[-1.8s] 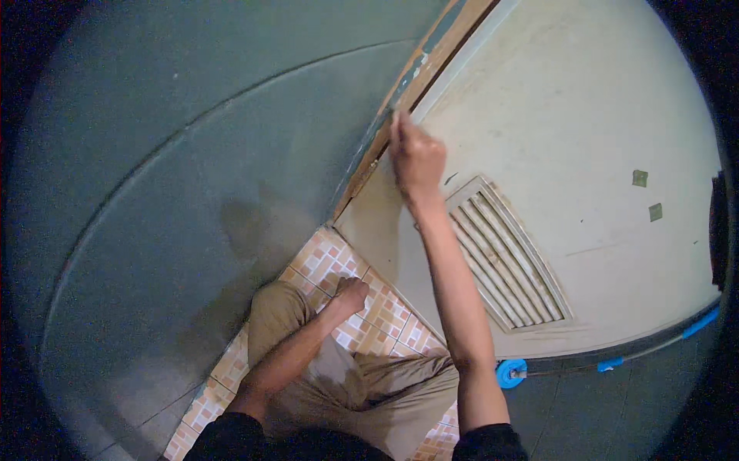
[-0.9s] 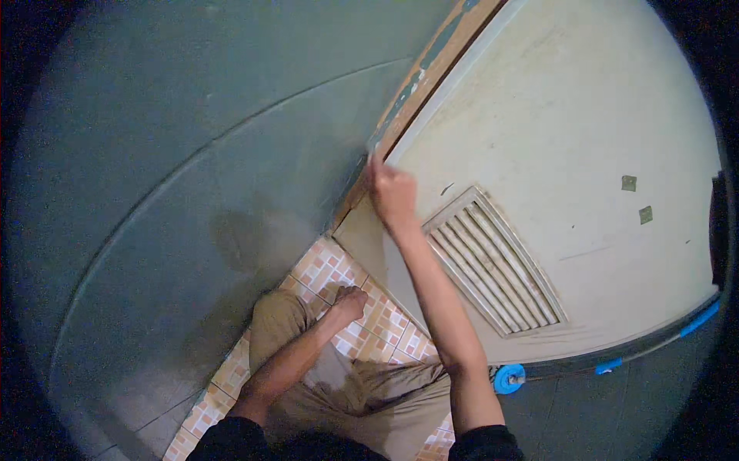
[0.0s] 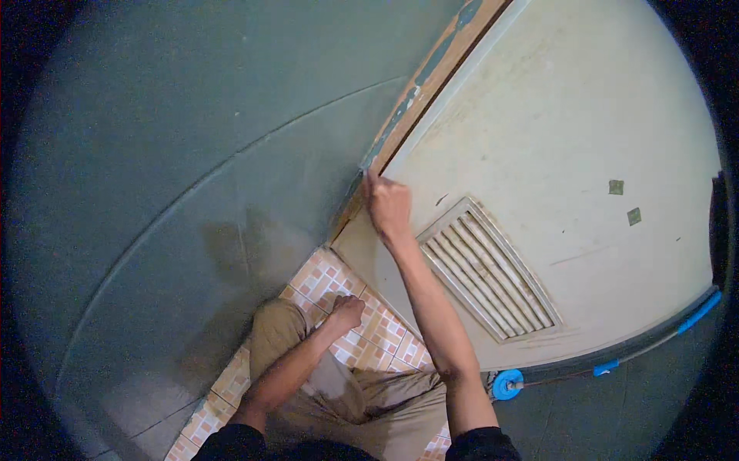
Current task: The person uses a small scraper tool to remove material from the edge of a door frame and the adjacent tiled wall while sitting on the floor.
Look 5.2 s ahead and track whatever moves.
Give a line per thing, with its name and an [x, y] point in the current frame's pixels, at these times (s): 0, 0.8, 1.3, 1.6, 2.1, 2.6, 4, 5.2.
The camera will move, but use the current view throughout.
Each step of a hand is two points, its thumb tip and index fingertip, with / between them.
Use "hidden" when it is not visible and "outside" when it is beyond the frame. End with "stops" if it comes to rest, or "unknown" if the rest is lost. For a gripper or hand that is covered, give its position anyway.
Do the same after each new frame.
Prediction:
small metal scraper: [371, 166] [369, 171] [391, 132] [371, 167] [377, 153] [384, 308] [363, 324] [362, 158]
left hand: [353, 316]/[355, 312] [352, 314]/[355, 310] [351, 316]/[352, 311] [352, 316]/[353, 311] [349, 316]/[352, 311] [354, 319]/[355, 313] [368, 332]/[363, 334] [360, 172]/[359, 153]
right hand: [375, 171]/[379, 173] [372, 172]/[376, 170] [387, 152]/[390, 145] [378, 167]/[383, 156] [376, 167]/[380, 153] [390, 312]/[390, 304] [367, 341]/[364, 336] [362, 343]/[358, 343]

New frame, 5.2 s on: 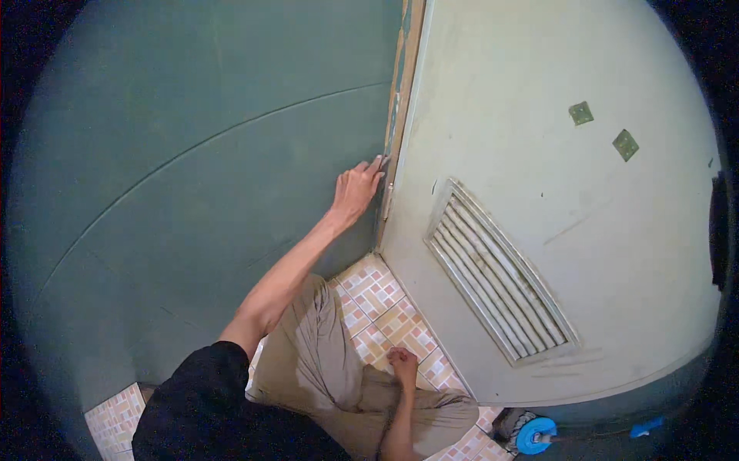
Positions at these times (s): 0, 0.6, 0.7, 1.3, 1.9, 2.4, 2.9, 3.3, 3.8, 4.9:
small metal scraper: [382, 161] [380, 188] [377, 170] [381, 175] [385, 177] [383, 183] [381, 163] [385, 157] [381, 170] [383, 169]
left hand: [381, 173]/[380, 157] [377, 198]/[378, 184] [380, 183]/[379, 168] [382, 179]/[382, 167] [383, 186]/[383, 170] [383, 191]/[379, 176] [383, 176]/[382, 163] [387, 170]/[384, 157] [380, 182]/[381, 168] [384, 176]/[382, 169]
right hand: [394, 352]/[392, 351] [394, 351]/[393, 351] [395, 350]/[394, 350] [392, 350]/[392, 348] [394, 349]/[393, 351] [393, 349]/[393, 348] [390, 348]/[389, 347] [393, 349]/[392, 347] [393, 350]/[391, 349] [508, 309]/[527, 269]

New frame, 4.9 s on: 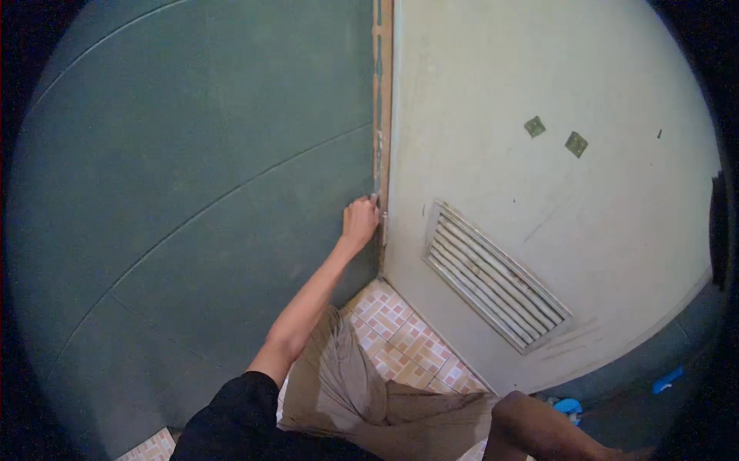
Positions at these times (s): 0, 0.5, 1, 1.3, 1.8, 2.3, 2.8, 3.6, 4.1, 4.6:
small metal scraper: [374, 199] [374, 197] [383, 206] [381, 207] [377, 198] [375, 216] [374, 198] [376, 174] [375, 173] [374, 186]
left hand: [376, 205]/[373, 199] [377, 204]/[373, 201] [381, 218]/[378, 206] [382, 217]/[377, 206] [384, 209]/[382, 195] [376, 225]/[375, 216] [376, 213]/[374, 197] [378, 188]/[374, 173] [379, 186]/[376, 178] [379, 197]/[375, 184]
right hand: [490, 292]/[498, 261] [480, 298]/[486, 268] [483, 323]/[487, 291] [474, 326]/[476, 293] [395, 344]/[398, 334] [388, 351]/[391, 340] [383, 357]/[385, 341] [376, 352]/[386, 332] [377, 351]/[387, 331] unknown

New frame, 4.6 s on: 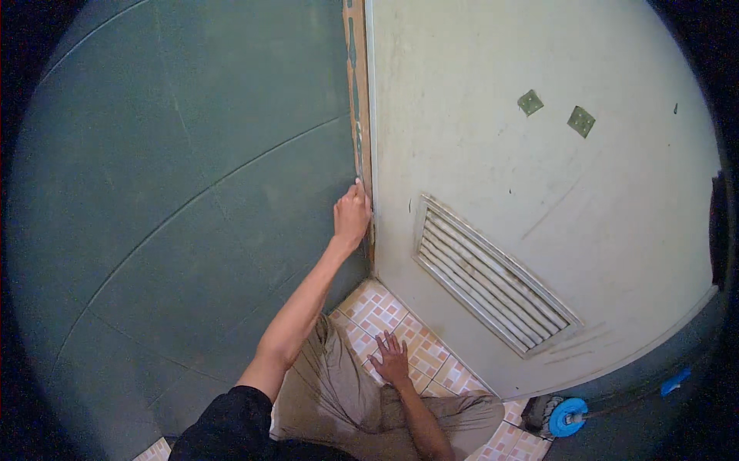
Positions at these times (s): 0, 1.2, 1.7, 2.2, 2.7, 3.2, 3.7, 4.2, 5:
small metal scraper: [358, 184] [358, 200] [360, 208] [357, 210] [360, 201] [356, 214] [359, 247] [359, 215] [361, 225]
left hand: [364, 195]/[359, 182] [364, 213]/[360, 199] [365, 215]/[362, 207] [363, 222]/[361, 215] [366, 217]/[362, 200] [361, 225]/[360, 213] [361, 252]/[362, 243] [365, 224]/[362, 213] [365, 235]/[361, 222]

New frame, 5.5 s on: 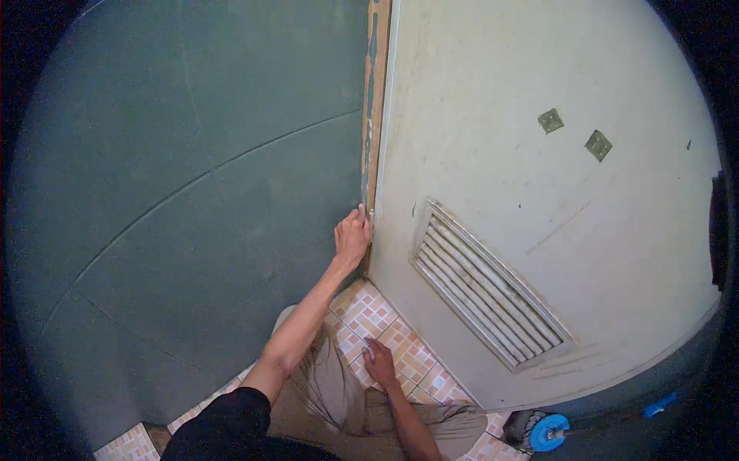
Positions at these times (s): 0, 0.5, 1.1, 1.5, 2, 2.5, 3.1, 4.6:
small metal scraper: [361, 210] [360, 227] [357, 224] [364, 219] [360, 222] [361, 224] [365, 215] [362, 227]
left hand: [366, 218]/[362, 208] [365, 238]/[363, 232] [363, 231]/[361, 232] [368, 231]/[364, 226] [363, 231]/[360, 226] [362, 230]/[356, 233] [363, 225]/[360, 217] [362, 238]/[362, 227]
right hand: [365, 350]/[368, 339] [367, 350]/[370, 339] [428, 460]/[436, 442] [436, 458]/[444, 439] [426, 454]/[433, 435] [425, 450]/[432, 433] [457, 403]/[462, 386] [380, 360]/[386, 353]

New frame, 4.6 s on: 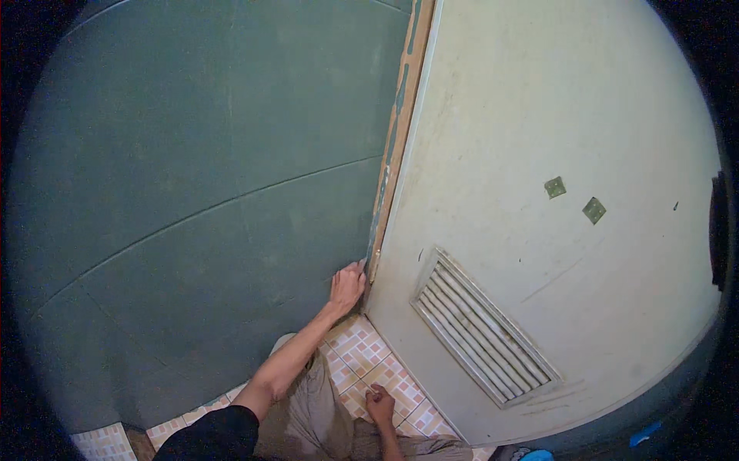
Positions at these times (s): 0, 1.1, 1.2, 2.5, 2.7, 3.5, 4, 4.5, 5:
small metal scraper: [361, 265] [361, 274] [356, 278] [358, 274] [354, 282] [358, 305] [354, 310] [356, 292] [356, 309]
left hand: [361, 275]/[361, 265] [362, 278]/[362, 267] [359, 281]/[359, 271] [361, 282]/[360, 270] [357, 291]/[355, 280] [354, 298]/[355, 300] [348, 303]/[349, 305] [350, 291]/[353, 292] [342, 301]/[344, 303]

